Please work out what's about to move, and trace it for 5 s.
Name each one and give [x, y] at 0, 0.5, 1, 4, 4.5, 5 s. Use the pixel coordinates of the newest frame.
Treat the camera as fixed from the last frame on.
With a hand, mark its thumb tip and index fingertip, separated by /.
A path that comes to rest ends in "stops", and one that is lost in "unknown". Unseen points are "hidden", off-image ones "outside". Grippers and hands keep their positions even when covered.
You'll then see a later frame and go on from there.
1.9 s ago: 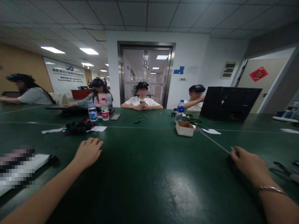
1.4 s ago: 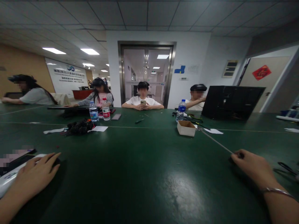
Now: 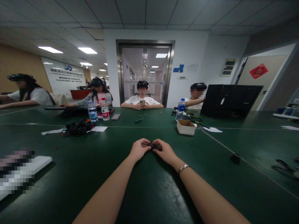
left hand: [150, 148]/[150, 144] [153, 148]/[152, 145] [152, 152]/[155, 148] unknown

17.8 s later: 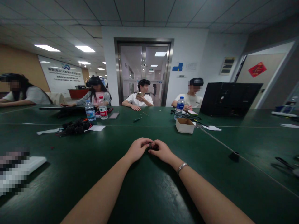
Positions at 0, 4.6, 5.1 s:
small dark gray plastic piece: [149, 146] hidden [55, 161]
left hand: [149, 145]/[153, 142] [54, 157]/[55, 158] [47, 163]/[50, 159]
right hand: [150, 151]/[153, 149] [232, 153]/[233, 158] [230, 153]/[232, 159]

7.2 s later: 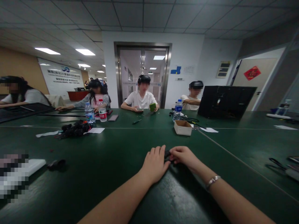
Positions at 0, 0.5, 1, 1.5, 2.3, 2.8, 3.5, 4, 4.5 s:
black plastic casing: [167, 156] [159, 153] [140, 146] [146, 142] [150, 148] stops
small USB connector module: [172, 154] [173, 151] [187, 150] [150, 141] [153, 150] stops
left hand: [168, 161]/[165, 148] [162, 154]/[162, 152] [145, 149]/[143, 147] [148, 143]/[149, 141] [149, 148]/[152, 148] [150, 148]/[152, 147] stops
right hand: [169, 151]/[168, 155] [173, 149]/[174, 152] [186, 149]/[187, 144] [152, 141]/[152, 137] [150, 153]/[148, 150] [150, 152]/[148, 149] [148, 152]/[149, 151] stops

